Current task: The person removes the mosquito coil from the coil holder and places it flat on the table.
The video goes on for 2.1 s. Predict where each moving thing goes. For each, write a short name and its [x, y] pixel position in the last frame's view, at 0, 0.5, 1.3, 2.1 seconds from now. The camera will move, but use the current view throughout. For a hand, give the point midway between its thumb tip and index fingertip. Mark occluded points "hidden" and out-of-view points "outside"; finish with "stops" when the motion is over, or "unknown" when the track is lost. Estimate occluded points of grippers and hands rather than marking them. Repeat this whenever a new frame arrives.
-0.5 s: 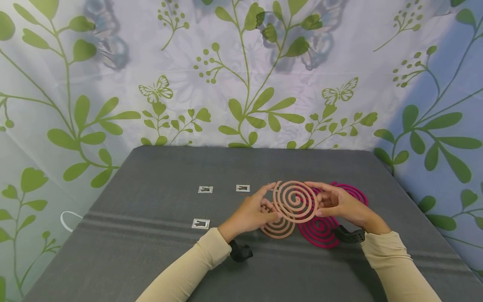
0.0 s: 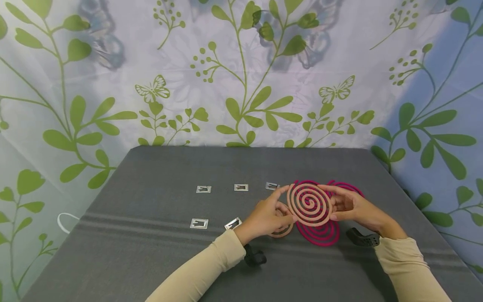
tan spiral mosquito coil: [309, 204] [322, 209] [341, 217] [356, 223]
left hand: [299, 202] [311, 207] [329, 216] [344, 223]
right hand: [326, 201] [340, 207] [362, 216] [379, 222]

